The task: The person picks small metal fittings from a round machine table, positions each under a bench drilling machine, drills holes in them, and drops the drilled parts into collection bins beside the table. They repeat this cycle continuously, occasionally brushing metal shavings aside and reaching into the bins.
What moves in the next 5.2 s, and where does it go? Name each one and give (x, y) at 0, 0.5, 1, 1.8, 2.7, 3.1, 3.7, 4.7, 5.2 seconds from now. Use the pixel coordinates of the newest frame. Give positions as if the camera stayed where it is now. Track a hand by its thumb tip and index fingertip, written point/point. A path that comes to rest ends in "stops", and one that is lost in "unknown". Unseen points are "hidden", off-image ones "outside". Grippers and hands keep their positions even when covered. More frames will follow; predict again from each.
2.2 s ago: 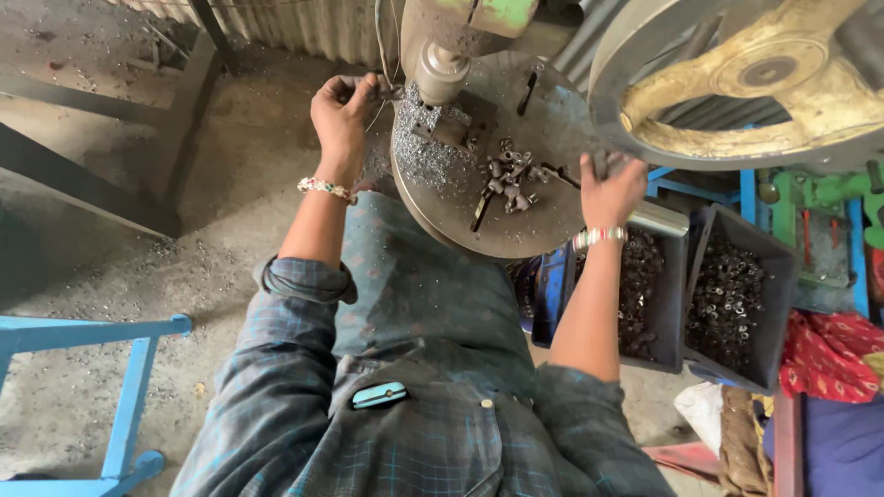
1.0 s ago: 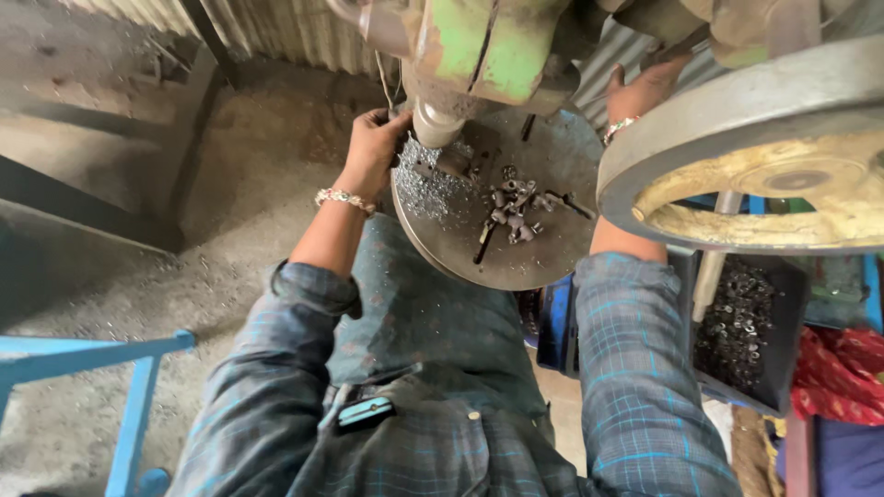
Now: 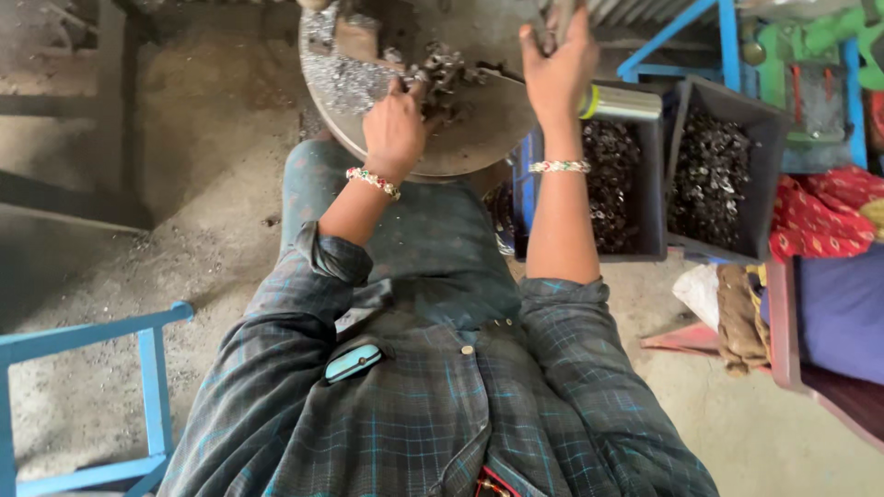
yellow spoked handwheel with handle: outside outside (453, 7) outside (472, 7) (574, 2) outside outside outside
handful of small metal fittings: (417, 91) (383, 107) (418, 209) hidden hidden hidden hidden hidden hidden
handful of small metal fittings: hidden hidden hidden hidden (448, 79) (279, 57) (290, 22) (257, 12) (288, 28)
left hand: (434, 117)/(420, 87) (398, 113)/(393, 97) (422, 188)/(420, 185) (576, 239)/(584, 235) (468, 115)/(461, 97) (285, 63)/(272, 40) (292, 24)/(292, 10) outside outside/(281, 10)
right hand: (522, 27)/(553, 17) (521, 31)/(551, 30) (517, 32)/(548, 28) (497, 35)/(526, 29) (523, 31)/(554, 29) (533, 36)/(554, 43) (539, 39)/(553, 58) (513, 17)/outside (520, 55)/(574, 24)

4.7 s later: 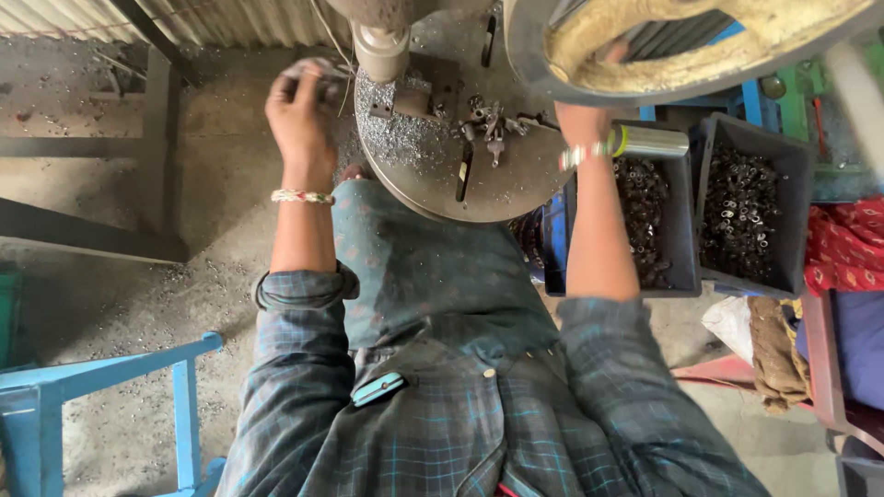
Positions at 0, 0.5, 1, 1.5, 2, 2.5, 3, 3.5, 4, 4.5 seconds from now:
yellow spoked handwheel with handle: (691, 30) (629, 26) (660, 17) (644, 31) (505, 43) (450, 34) (494, 40) (588, 40) (589, 38) (595, 43)
handful of small metal fittings: (315, 75) (340, 86) (351, 92) (350, 97) (402, 140) (462, 137) (447, 150) (332, 93) (351, 84) (346, 87)
left hand: (315, 56)/(316, 54) (336, 48)/(334, 70) (352, 55)/(351, 70) (339, 46)/(344, 62) (421, 135)/(414, 131) (465, 135)/(458, 119) (450, 155)/(438, 130) (337, 54)/(330, 74) (333, 59)/(340, 56) (343, 52)/(349, 68)
right hand: (547, 68)/(580, 34) (554, 103)/(608, 76) (542, 81)/(584, 42) (547, 32)/outside (549, 93)/(621, 60) (548, 92)/(611, 56) (554, 96)/(613, 66) (563, 98)/(616, 68) (562, 99)/(606, 72) (563, 98)/(604, 80)

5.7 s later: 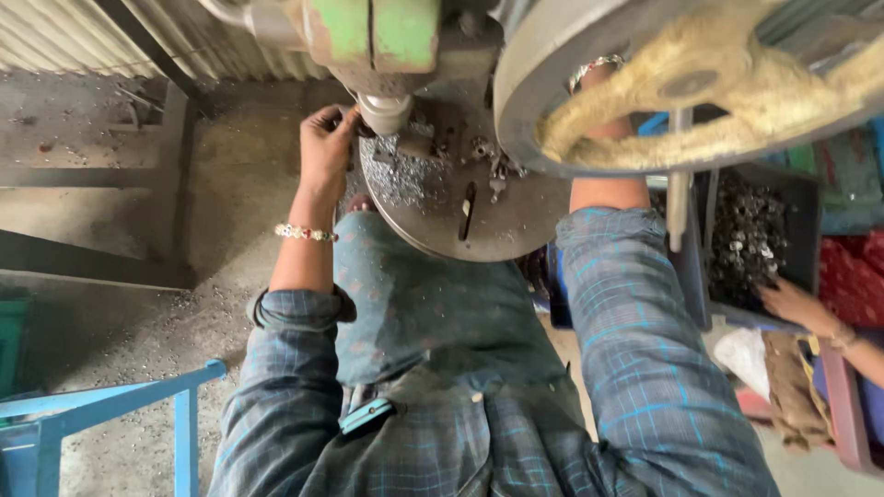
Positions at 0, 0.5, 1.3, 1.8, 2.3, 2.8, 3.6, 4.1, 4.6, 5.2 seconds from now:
yellow spoked handwheel with handle: (688, 83) (633, 74) (622, 71) (557, 75) (532, 60) (437, 60) (598, 78) (628, 73) (647, 74) (691, 113)
handful of small metal fittings: (351, 124) (309, 113) (351, 134) (342, 132) (393, 232) (470, 164) (342, 176) (341, 138) (341, 135) (344, 129)
left hand: (367, 94)/(368, 111) (308, 82)/(307, 111) (357, 102)/(357, 116) (322, 91)/(323, 115) (404, 210)/(405, 208) (486, 172)/(477, 157) (347, 167)/(341, 150) (353, 135)/(348, 122) (344, 125)/(349, 120) (356, 125)/(357, 124)
right hand: (560, 26)/outside (563, 154)/(608, 127) (538, 95)/(597, 52) (558, 80)/(623, 50) (558, 118)/(570, 113) (549, 118)/(580, 103) (568, 117)/(574, 108) (575, 110)/(613, 87) (612, 114)/(618, 88) (554, 112)/(590, 95)

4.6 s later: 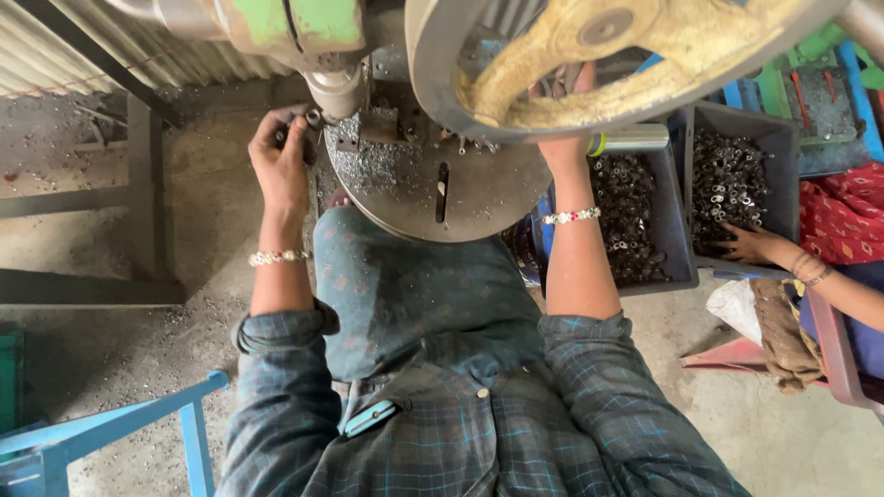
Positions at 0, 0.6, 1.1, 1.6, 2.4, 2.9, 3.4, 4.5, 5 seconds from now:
yellow spoked handwheel with handle: (605, 30) (653, 66) (598, 26) (572, 36) (626, 32) (640, 50) (452, 64) hidden (357, 29)
left hand: (304, 115)/(309, 109) (317, 114)/(318, 113) (306, 110)/(303, 110) (292, 95)/(300, 117) (297, 108)/(303, 124) (314, 108)/(315, 123) (288, 100)/(298, 98) (698, 176)/(625, 161) (500, 157)/(506, 112)
right hand: (574, 75)/(579, 48) (518, 80)/(552, 59) (506, 38)/(534, 19) (521, 94)/(558, 81) (527, 96)/(564, 73) (512, 65)/(568, 24) (506, 47)/(559, 4) (480, 132)/(530, 70) (491, 119)/(538, 75)

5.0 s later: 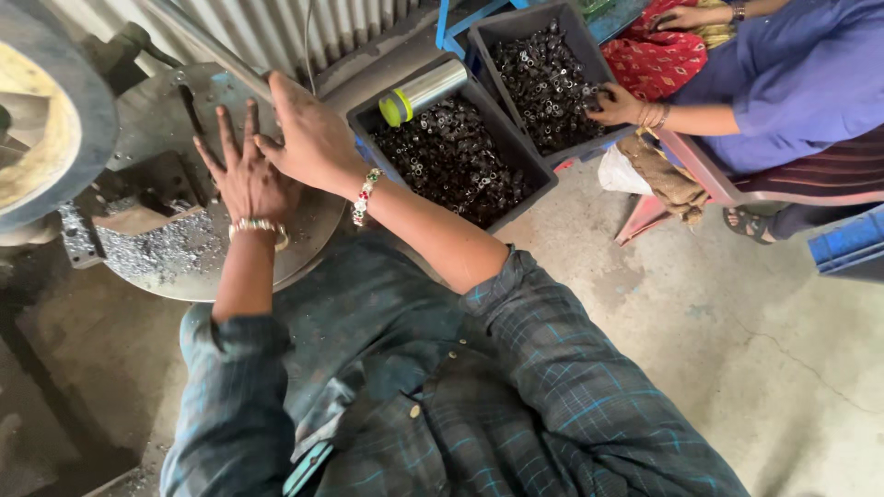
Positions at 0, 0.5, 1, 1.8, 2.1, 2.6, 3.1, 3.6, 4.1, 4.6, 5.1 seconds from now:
yellow spoked handwheel with handle: (28, 131) (25, 105) (62, 107) (283, 8) (293, 1) outside outside outside outside outside outside
handful of small metal fittings: (237, 175) (240, 176) (236, 195) (52, 273) (65, 251) (79, 249) (68, 244) (42, 251) (55, 246) (74, 247) (64, 246)
left hand: (301, 168)/(277, 125) (291, 193)/(263, 159) (285, 221)/(264, 189) (31, 253)/(47, 252) (25, 227)/(65, 242) (44, 222)/(67, 244) (58, 213)/(78, 228) (44, 240)/(48, 237) (34, 221)/(55, 241) (67, 213)/(80, 235) (18, 207)/(39, 217)
right hand: (259, 140)/(270, 77) (266, 130)/(278, 76) (274, 119)/(295, 49) (286, 107)/(302, 74) (288, 107)/(308, 83) (292, 103)/(299, 77) (226, 40)/outside (275, 93)/(283, 68) (287, 112)/(309, 83) (243, 76)/(254, 24) (238, 56)/(241, 3)

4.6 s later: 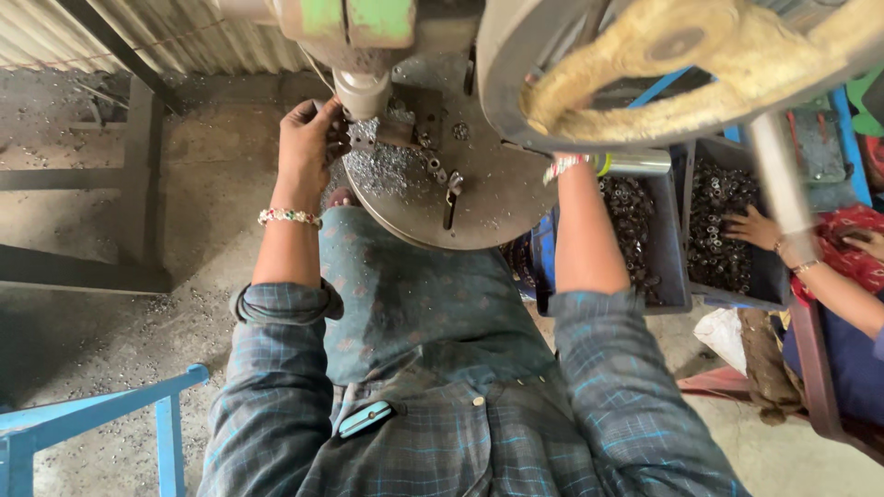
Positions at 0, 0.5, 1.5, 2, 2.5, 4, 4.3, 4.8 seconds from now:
yellow spoked handwheel with handle: (674, 47) (669, 35) (546, 59) (579, 46) (664, 33) (648, 24) (696, 77) (670, 45)
handful of small metal fittings: (336, 127) (330, 121) (444, 168) (322, 124) (341, 120) (340, 119) (337, 128) (324, 121)
left hand: (338, 96)/(333, 117) (316, 71)/(320, 87) (456, 184)/(439, 155) (319, 120)/(315, 116) (347, 105)/(350, 108) (337, 98)/(338, 115) (343, 109)/(343, 121) (319, 91)/(323, 107)
right hand: (526, 75)/(569, 44) (533, 58)/(573, 24) (540, 115)/(601, 83) (546, 118)/(596, 88) (545, 113)/(590, 92) (548, 129)/(585, 111) (544, 65)/(598, 24) (553, 94)/(596, 60)

